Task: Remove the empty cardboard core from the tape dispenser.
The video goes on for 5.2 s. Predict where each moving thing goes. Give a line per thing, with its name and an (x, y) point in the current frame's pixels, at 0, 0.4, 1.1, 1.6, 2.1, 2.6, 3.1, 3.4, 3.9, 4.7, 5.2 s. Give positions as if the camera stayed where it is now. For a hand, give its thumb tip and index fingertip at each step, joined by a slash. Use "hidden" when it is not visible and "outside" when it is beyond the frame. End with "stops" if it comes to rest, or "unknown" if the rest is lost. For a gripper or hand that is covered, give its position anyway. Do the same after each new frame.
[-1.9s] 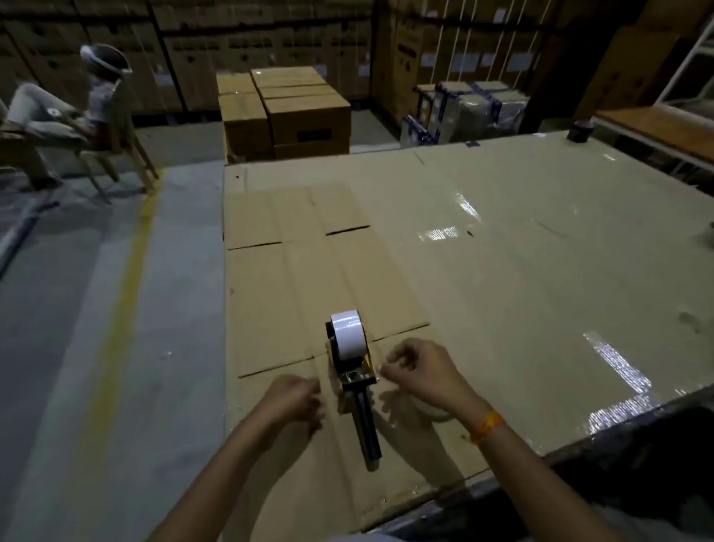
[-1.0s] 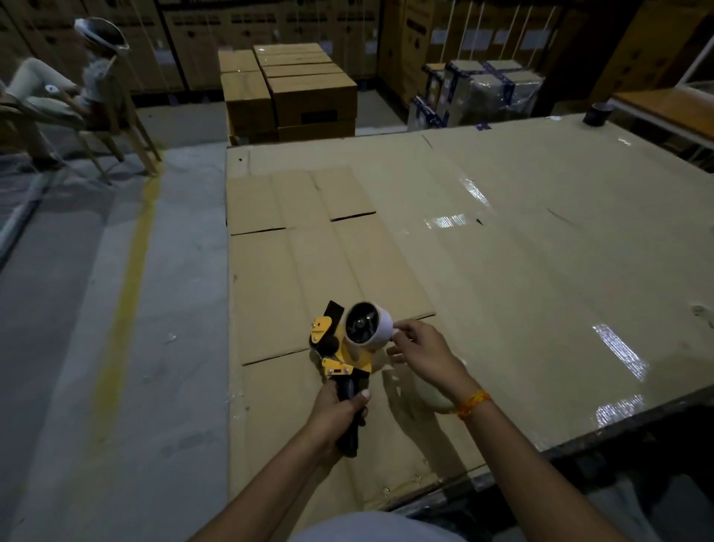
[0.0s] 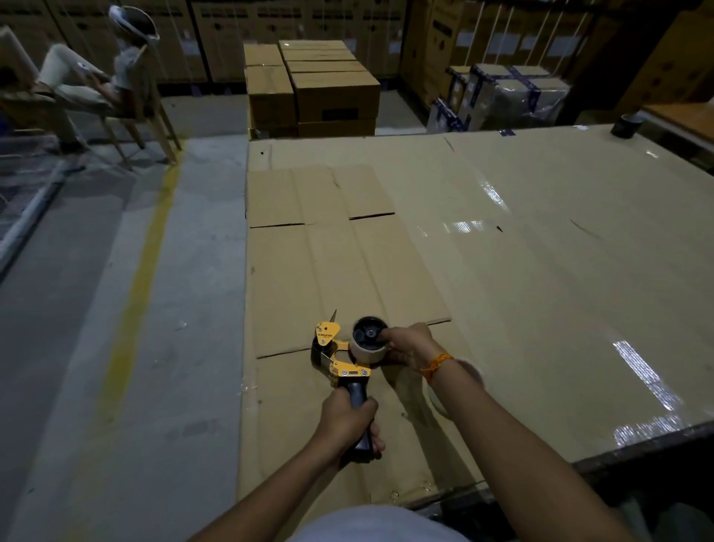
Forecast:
empty cardboard tape core: (369, 339) (369, 339) (374, 335) (376, 336) (376, 335) (376, 338) (376, 339) (375, 334) (369, 329) (351, 312) (352, 309)
left hand: (370, 408)/(368, 412) (370, 408)/(366, 411) (371, 403)/(368, 412) (372, 404)/(370, 413) (384, 397)/(368, 407) (373, 305)/(355, 306) (368, 328)/(352, 332) (369, 321)/(358, 327) (360, 320)/(352, 319) (376, 317)/(365, 304) (359, 336)/(359, 310)
right hand: (377, 342)/(389, 341) (377, 337)/(384, 340) (382, 339)/(390, 338) (387, 339)/(397, 340) (390, 337)/(401, 336) (386, 327)/(399, 340) (391, 333)/(396, 347) (388, 335)/(397, 340) (371, 323)/(389, 329) (365, 342)/(364, 298) (368, 337)/(363, 299)

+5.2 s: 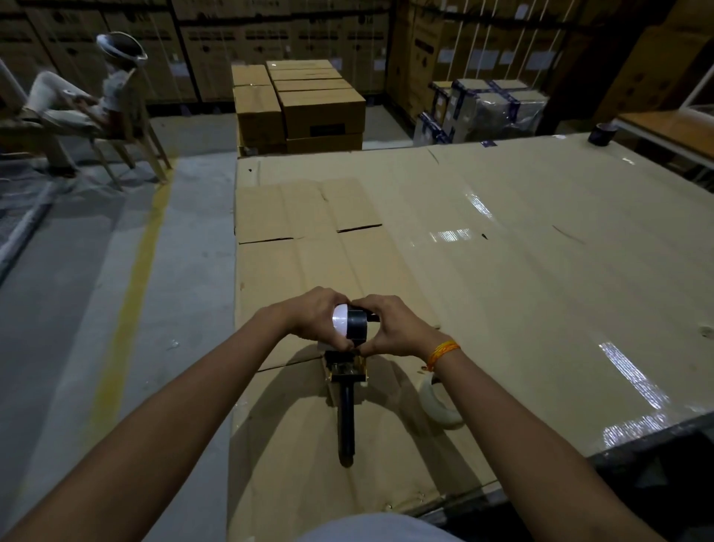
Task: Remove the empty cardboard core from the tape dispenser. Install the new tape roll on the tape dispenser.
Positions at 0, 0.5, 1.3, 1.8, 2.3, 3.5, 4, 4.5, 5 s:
yellow and black tape dispenser: (346, 373) (365, 362) (338, 382) (340, 382) (343, 384) (335, 384) (332, 385) (336, 386) (338, 391)
empty cardboard tape core: (340, 321) (289, 311) (337, 319) (388, 324) (416, 335) (412, 329) stops
full roll of clear tape: (444, 400) (444, 400) (444, 400) (444, 400) (444, 400) (358, 343) (354, 344) (354, 354) (357, 355)
left hand: (348, 347)/(347, 321) (315, 329)/(310, 297) (375, 307)/(345, 307) (407, 286)/(377, 284) (368, 332)/(357, 324) (353, 433)/(328, 445) (347, 432)/(328, 446) (348, 430)/(330, 440) (353, 433)/(335, 432)
right hand: (356, 349)/(351, 311) (382, 342)/(379, 301) (355, 381)/(369, 334) (378, 345)/(382, 318) (407, 349)/(434, 327) (340, 364)/(369, 324) (328, 364)/(367, 345) (359, 383)/(351, 334) (379, 370)/(340, 332)

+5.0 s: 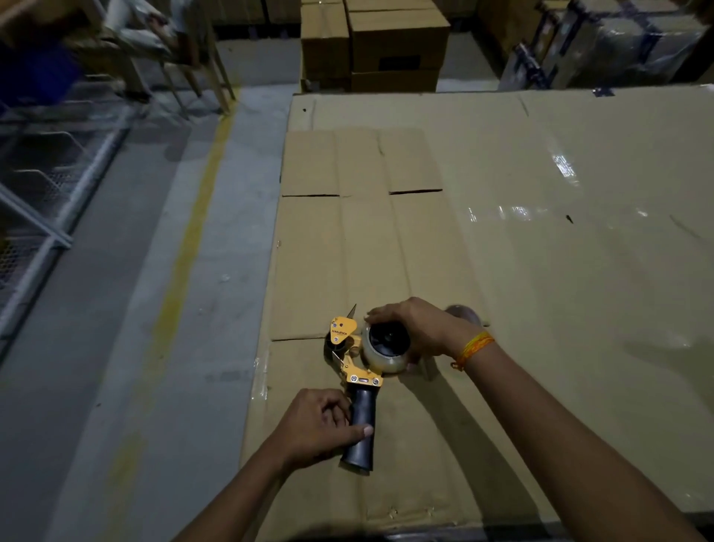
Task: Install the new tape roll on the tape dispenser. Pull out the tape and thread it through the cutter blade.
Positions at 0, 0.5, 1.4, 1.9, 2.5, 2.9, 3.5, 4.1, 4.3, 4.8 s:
yellow and black tape dispenser: (361, 378) (354, 375) (359, 376) (363, 378) (364, 376) (362, 375) (365, 375) (374, 378) stops
left hand: (369, 430)/(351, 422) (369, 432)/(358, 424) (329, 384)/(327, 398) (353, 346)/(343, 336) (343, 341)/(344, 336) (331, 368)/(325, 367) (312, 365)/(310, 361) (303, 370)/(304, 358) (302, 362)/(303, 353) (319, 366)/(324, 339)
right hand: (409, 365)/(372, 314) (344, 388)/(346, 356) (348, 410)/(384, 401) (345, 410)/(377, 413) (352, 404)/(371, 414) (355, 403)/(371, 416) (364, 407)/(382, 415) (379, 412)/(400, 413) stops

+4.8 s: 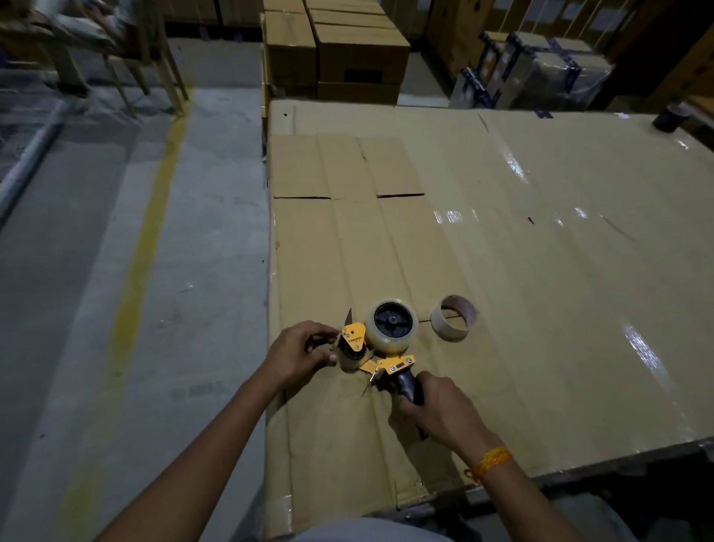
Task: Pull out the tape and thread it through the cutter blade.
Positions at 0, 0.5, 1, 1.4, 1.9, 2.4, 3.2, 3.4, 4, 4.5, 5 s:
yellow and black tape dispenser: (392, 364) (392, 365) (398, 352) (389, 352) (401, 360) (404, 365) (411, 357) (411, 354) stops
full roll of clear tape: (392, 325) (392, 325) (400, 318) (389, 308) (402, 313) (405, 313) (414, 308) stops
left hand: (335, 358)/(338, 332) (332, 345)/(334, 346) (325, 319)/(331, 321) (372, 273)/(368, 275) (396, 245)/(396, 248) (388, 288)/(388, 285) (390, 294)/(393, 294) (395, 296)/(399, 292) (372, 288)/(383, 283) (403, 281)/(395, 290) (404, 278)/(397, 294)
right hand: (399, 397)/(416, 396) (399, 399)/(414, 395) (397, 382)/(405, 389) (378, 389)/(374, 394) (382, 394)/(383, 407) (382, 403)/(384, 414) (415, 358)/(401, 411) (412, 356)/(402, 410) (411, 356)/(406, 410) (411, 347)/(404, 410) (413, 345)/(404, 408)

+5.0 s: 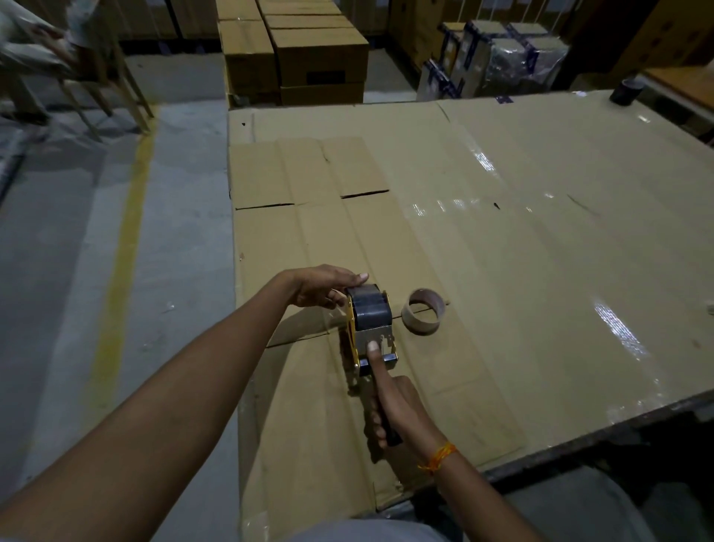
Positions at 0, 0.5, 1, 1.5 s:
yellow and black tape dispenser: (374, 350) (371, 347) (368, 347) (350, 356)
full roll of clear tape: (368, 305) (364, 305) (373, 310) (365, 321)
left hand: (367, 277)/(363, 294) (333, 301)/(336, 303) (286, 289)/(294, 296) (291, 291)/(295, 304)
right hand: (373, 345)/(372, 410) (346, 372)/(359, 398) (363, 383)/(376, 381) (344, 391)/(361, 395)

